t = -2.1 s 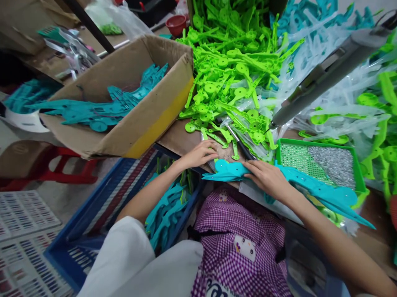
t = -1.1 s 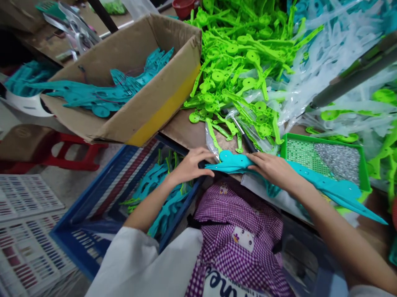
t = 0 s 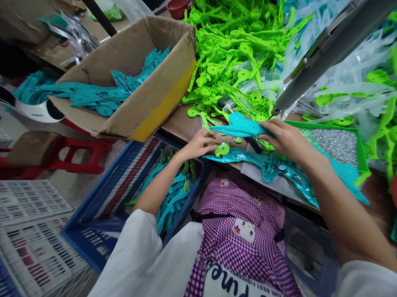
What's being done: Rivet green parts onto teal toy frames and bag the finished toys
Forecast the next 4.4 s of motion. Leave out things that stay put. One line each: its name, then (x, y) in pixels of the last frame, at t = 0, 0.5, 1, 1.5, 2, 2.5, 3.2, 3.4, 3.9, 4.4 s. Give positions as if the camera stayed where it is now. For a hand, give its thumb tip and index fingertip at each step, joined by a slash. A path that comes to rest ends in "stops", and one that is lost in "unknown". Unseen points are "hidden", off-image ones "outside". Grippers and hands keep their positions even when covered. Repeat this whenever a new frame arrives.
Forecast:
teal toy bow cover shell: (290, 142) (299, 134) stops
left hand: (218, 147)/(221, 143) (210, 150)/(206, 144) (218, 150)/(211, 137) (219, 149)/(212, 137) (218, 149)/(211, 136) (216, 153)/(208, 147) (216, 147)/(205, 135) (275, 159)/(280, 155) (317, 182)/(317, 175) (311, 176)/(307, 178)
right hand: (258, 137)/(254, 125) (240, 160)/(239, 160) (233, 152)/(231, 152) (233, 153)/(232, 154) (233, 152)/(232, 154) (233, 152)/(233, 155) (282, 180)/(282, 173) (321, 182)/(322, 177) (327, 190)/(327, 181) (322, 192)/(326, 179)

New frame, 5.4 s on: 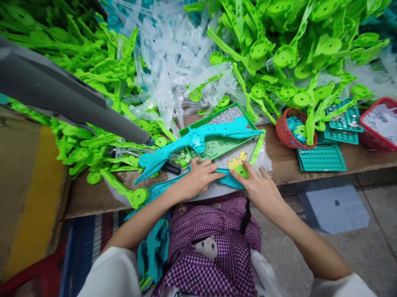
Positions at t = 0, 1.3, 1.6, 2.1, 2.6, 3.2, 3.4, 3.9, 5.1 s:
teal toy bow frame with green arms: (189, 179) (194, 185) (194, 187) (192, 188) (188, 185) (195, 184) (197, 182) (194, 184) (195, 180)
left hand: (211, 175)/(225, 175) (221, 172)/(216, 179) (220, 173)/(215, 180) (213, 168)/(226, 173) (165, 176)/(176, 169) (137, 199)/(139, 190) (145, 198)/(144, 189) (146, 197)/(145, 189) (145, 199)/(155, 191)
right hand: (247, 180)/(231, 171) (244, 181)/(231, 173) (245, 184)/(235, 173) (248, 181)/(243, 173) (253, 178)/(251, 168) (154, 197)/(157, 196) (151, 195)/(155, 196) (152, 198)/(154, 196) (154, 199)/(163, 194)

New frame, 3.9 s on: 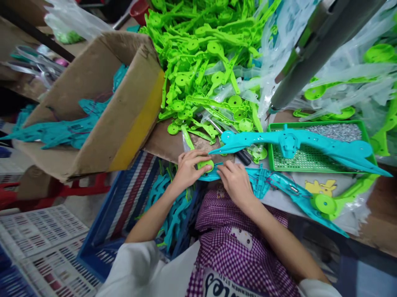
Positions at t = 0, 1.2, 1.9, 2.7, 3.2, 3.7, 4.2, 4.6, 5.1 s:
teal toy bow cover shell: (287, 142) (287, 142) (287, 142) (287, 142) (287, 142) (287, 142) (288, 140) (283, 128) (281, 130)
left hand: (212, 166)/(211, 159) (210, 167)/(219, 165) (211, 168)/(206, 156) (174, 134)/(166, 129) (207, 162)/(209, 159) (212, 171)/(223, 168) (227, 156)/(229, 137) (223, 144)/(226, 128) (263, 176)/(270, 171)
right hand: (220, 171)/(218, 169) (219, 173)/(225, 172) (227, 169)/(229, 171) (231, 177)/(226, 168) (269, 180)/(268, 168) (299, 161)/(290, 151) (367, 167)/(384, 153) (375, 181)/(389, 167) (274, 191)/(278, 187)

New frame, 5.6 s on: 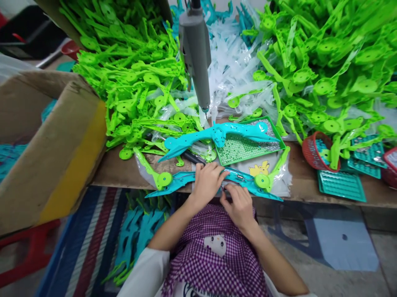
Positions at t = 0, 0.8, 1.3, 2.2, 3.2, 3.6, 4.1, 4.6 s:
left hand: (228, 172)/(225, 171) (226, 173)/(225, 174) (223, 182)/(225, 180) (222, 187)/(226, 185) (222, 188)/(224, 187) (222, 186)/(223, 185) (222, 183)/(223, 182) (222, 177)/(223, 178)
right hand: (225, 192)/(223, 188) (233, 179)/(228, 175) (227, 168)/(230, 172) (223, 170)/(226, 173) (223, 176)/(222, 176) stops

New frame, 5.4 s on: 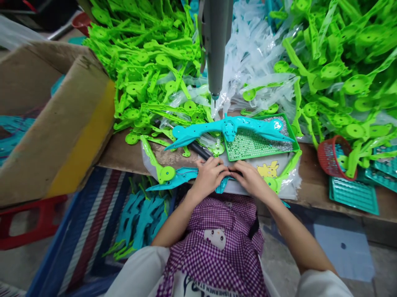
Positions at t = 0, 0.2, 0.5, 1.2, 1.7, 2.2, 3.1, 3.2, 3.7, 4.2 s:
left hand: (229, 173)/(228, 173) (230, 171)/(226, 173) (228, 171)/(229, 172) (231, 183)/(230, 178) (232, 173)/(227, 175) (233, 173)/(229, 173) (231, 188)/(230, 173) (230, 187)/(229, 173) stops
right hand: (230, 173)/(228, 174) (233, 173)/(226, 172) (232, 174)/(228, 174) (281, 163)/(277, 154) (247, 180)/(243, 176) (259, 181)/(255, 178) (249, 190)/(244, 181) (242, 187)/(238, 178) (230, 170)/(233, 169) (231, 170)/(233, 169)

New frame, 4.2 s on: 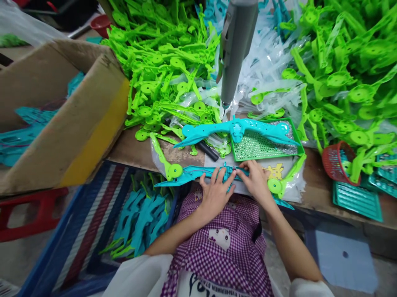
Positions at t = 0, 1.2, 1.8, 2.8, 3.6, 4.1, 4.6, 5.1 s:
teal toy bow cover shell: (236, 129) (232, 132) (231, 155) (225, 174) (227, 175) (227, 176) (225, 179) (224, 179)
teal toy bow frame with green arms: (226, 173) (224, 173) (227, 175) (227, 186) (226, 186) (227, 189) (224, 190) (223, 189)
left hand: (233, 186)/(236, 173) (233, 185)/(237, 173) (235, 186)/(235, 177) (242, 197)/(235, 177) (241, 196)/(236, 176) (238, 210)/(233, 188) (168, 186)/(178, 173) (183, 191)/(185, 176)
right hand: (238, 170)/(239, 170) (260, 140)/(258, 127) (267, 172)/(257, 160) (255, 188)/(247, 173) (253, 188)/(244, 176) stops

